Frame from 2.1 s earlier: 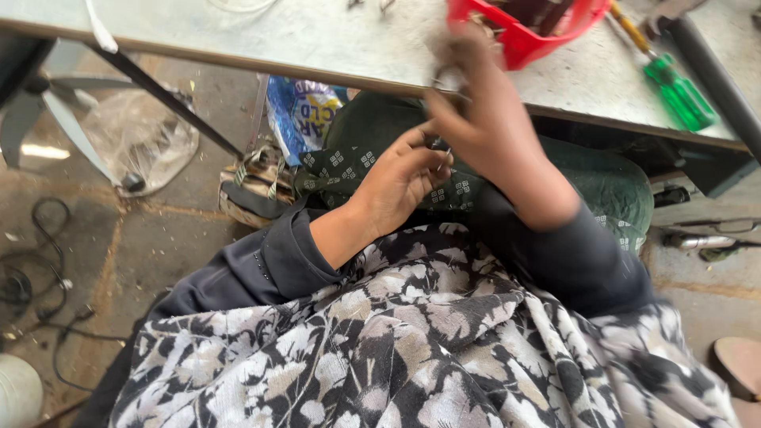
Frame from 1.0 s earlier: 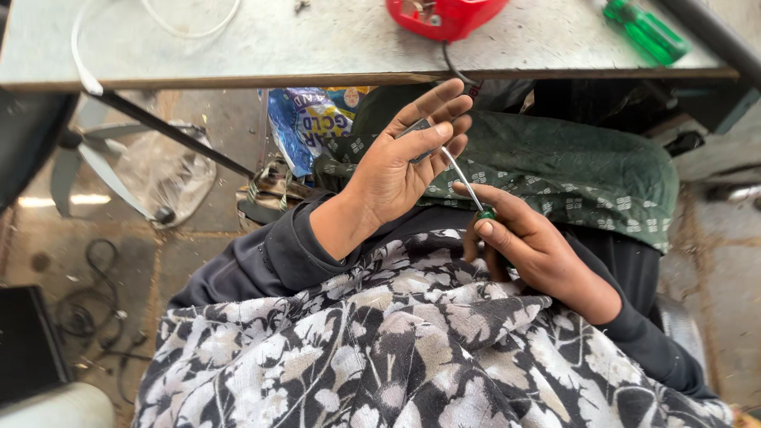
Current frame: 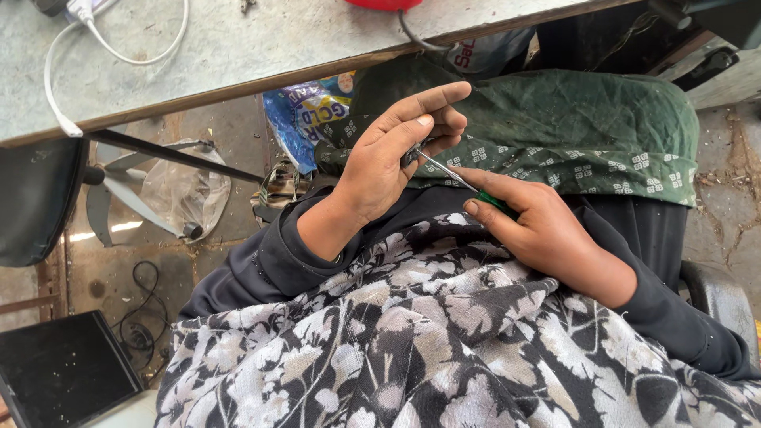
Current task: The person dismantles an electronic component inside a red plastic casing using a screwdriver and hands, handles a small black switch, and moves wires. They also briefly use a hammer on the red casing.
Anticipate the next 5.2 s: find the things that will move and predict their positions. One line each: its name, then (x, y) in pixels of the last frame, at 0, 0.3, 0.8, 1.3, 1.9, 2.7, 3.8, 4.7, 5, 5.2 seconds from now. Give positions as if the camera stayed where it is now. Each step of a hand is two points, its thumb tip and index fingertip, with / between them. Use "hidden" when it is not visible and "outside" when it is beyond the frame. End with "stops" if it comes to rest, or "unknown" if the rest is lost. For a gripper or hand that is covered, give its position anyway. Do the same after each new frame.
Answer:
small green-handled screwdriver: (473, 190) (448, 180) (394, 174) (389, 173) (411, 174) (442, 161) (404, 160) (369, 161) (385, 149) (395, 149)
small black switch housing: (411, 153) (390, 162) (347, 178) (330, 181) (350, 171) (380, 138) (337, 169) (369, 177) (376, 165) (382, 161)
small flat silver switch contact: hidden hidden hidden hidden hidden hidden hidden (360, 200) (378, 195) (382, 193)
left hand: (425, 121)/(460, 87) (399, 124)/(429, 91) (346, 147)/(364, 112) (321, 154)/(333, 121) (348, 140)/(367, 114) (370, 115)/(394, 104) (316, 145)/(341, 123) (336, 164)/(368, 144) (349, 159)/(385, 152) (360, 154)/(388, 153)
right hand: (470, 209)/(461, 173) (461, 200)/(443, 169) (421, 188)/(395, 166) (403, 187)/(387, 160) (419, 187)/(422, 169) (449, 177)/(449, 152) (428, 171)/(409, 148) (390, 203)/(366, 152) (394, 187)/(376, 148) (403, 175)/(380, 136)

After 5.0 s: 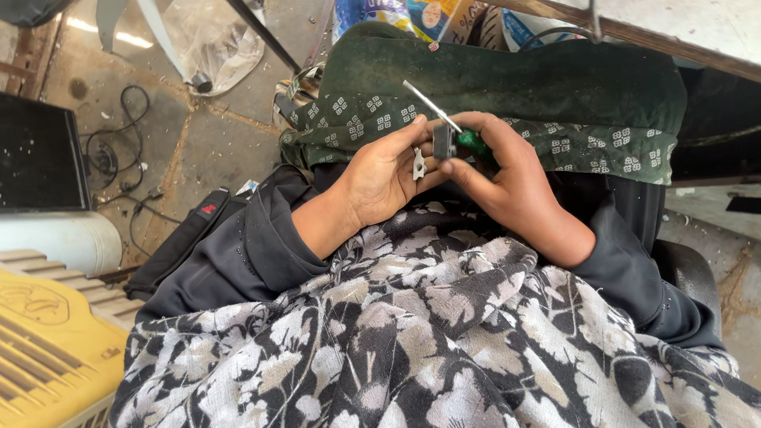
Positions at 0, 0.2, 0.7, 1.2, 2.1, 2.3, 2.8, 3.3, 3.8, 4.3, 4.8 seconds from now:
small green-handled screwdriver: (457, 130) (464, 134) (479, 137) (549, 127) (552, 151) (556, 146) (641, 120) outside (505, 131) outside (755, 272)
small black switch housing: (444, 141) (449, 140) (463, 150) (527, 136) (534, 156) (538, 149) (613, 121) (756, 12) stops
small flat silver switch contact: (419, 164) (424, 164) (439, 163) (447, 163) hidden hidden hidden outside outside outside outside
left hand: (413, 116)/(448, 129) (426, 117)/(452, 132) (445, 118)/(471, 136) (461, 141)/(496, 126) outside outside outside outside (486, 99)/(518, 69) outside outside
right hand: (444, 168)/(449, 124) (455, 161)/(458, 113) (472, 174)/(479, 129) (532, 153)/(540, 126) (530, 172)/(545, 148) (533, 167)/(550, 143) (596, 142)/(638, 122) (678, 80)/(694, 85) (508, 129)/(502, 100) outside outside

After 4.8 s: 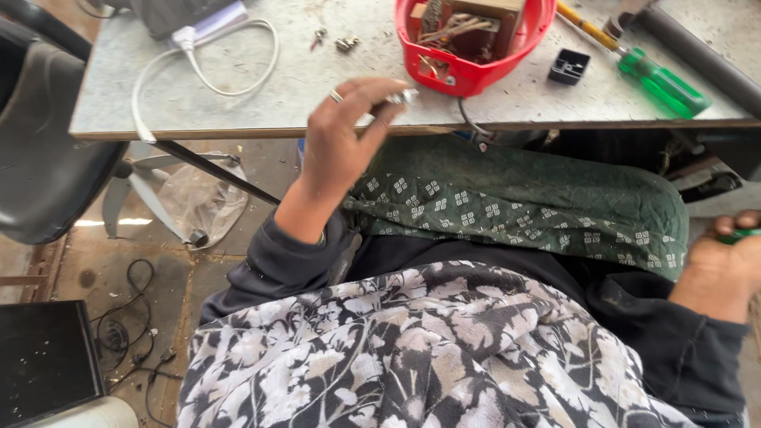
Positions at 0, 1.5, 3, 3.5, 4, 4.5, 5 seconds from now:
small green-handled screwdriver: (740, 235) outside (497, 212) (497, 218) (512, 191) outside (666, 28)
small flat silver switch contact: (404, 96) (505, 208) (452, 199) (442, 191) (427, 155) (385, 102) (348, 56)
claw hammer with dark handle: (684, 45) (684, 45) (684, 45) (684, 45) (684, 45) (753, 13) outside
left hand: (400, 105)/(398, 86) (485, 221)/(488, 201) (448, 214)/(443, 196) (442, 209)/(435, 195) (411, 163)/(395, 160) (354, 73)/(357, 60) (362, 66)/(356, 55)
right hand: outside outside (516, 239)/(498, 200) (499, 239)/(475, 197) (513, 207)/(491, 170) outside outside

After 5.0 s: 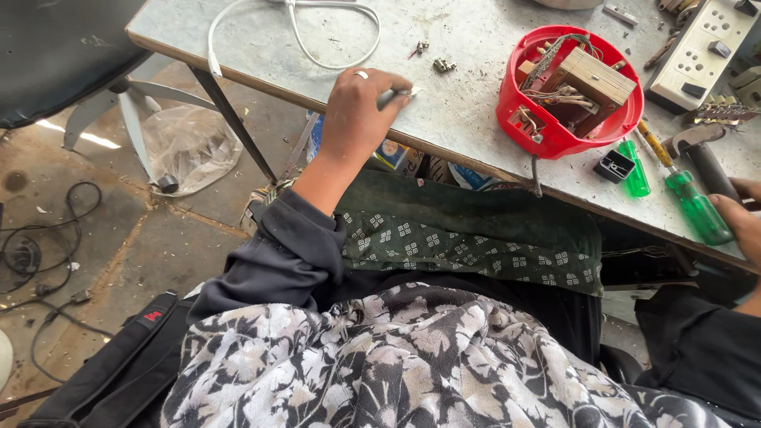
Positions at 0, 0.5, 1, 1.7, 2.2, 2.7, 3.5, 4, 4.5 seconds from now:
small flat silver switch contact: (413, 92) (425, 98) (423, 105) (406, 92) stops
claw hammer with dark handle: (711, 172) (711, 271) (492, 96) (530, 55) (471, 117) (529, 120) (644, 162) (700, 182) (700, 182)
small metal screw terminal: (421, 48) (421, 48) (421, 48) (421, 48) (421, 48) (421, 48) (421, 48) (421, 48) (387, 47)
left hand: (406, 97)/(405, 87) (428, 102)/(424, 97) (429, 107)/(426, 103) (457, 149)/(422, 43) (466, 172)/(410, 32) (438, 119)/(435, 88) (372, 74)/(374, 42) (384, 59)/(395, 42) (402, 60)/(400, 55)
right hand: (710, 178)/(722, 169) (713, 218)/(737, 180) (488, 141)/(489, 80) (535, 109)/(541, 31) (487, 157)/(480, 98) (530, 159)/(542, 86) (684, 306)/(711, 294) (675, 285)/(703, 277) (559, 189)/(575, 161)

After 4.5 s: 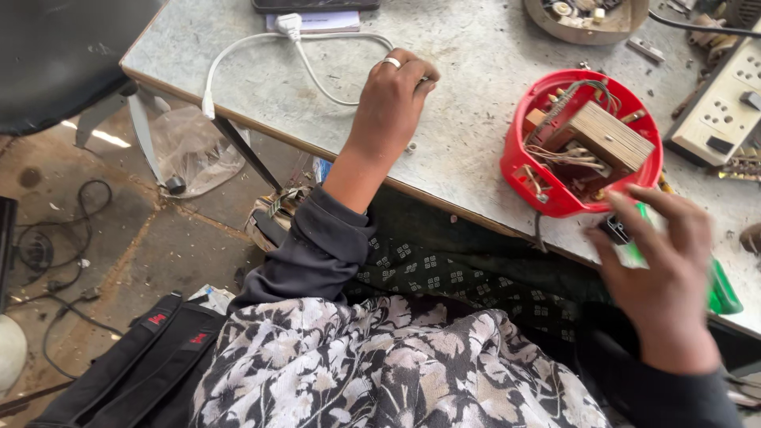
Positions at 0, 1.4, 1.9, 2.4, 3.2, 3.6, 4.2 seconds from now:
small black switch housing: (616, 228) hidden hidden hidden (623, 275) (616, 272) (605, 272)
small flat silver switch contact: (410, 147) (410, 147) (410, 147) (410, 147) (430, 233) hidden hidden
red plastic casing with transformer: (581, 143) (606, 204) (605, 199) (603, 193) (603, 184) (600, 181) (587, 185)
left hand: (435, 82)/(433, 76) (582, 39)/(596, 43) outside (438, 42)/(437, 35) (417, 240)/(418, 228) (536, 45)/(520, 17) (537, 109)/(554, 65)
right hand: (600, 233)/(623, 207) (587, 273)/(641, 258) (587, 266)/(639, 253) (586, 260)/(635, 250) (579, 253)/(631, 235) (573, 250)/(627, 232) (562, 260)/(606, 240)

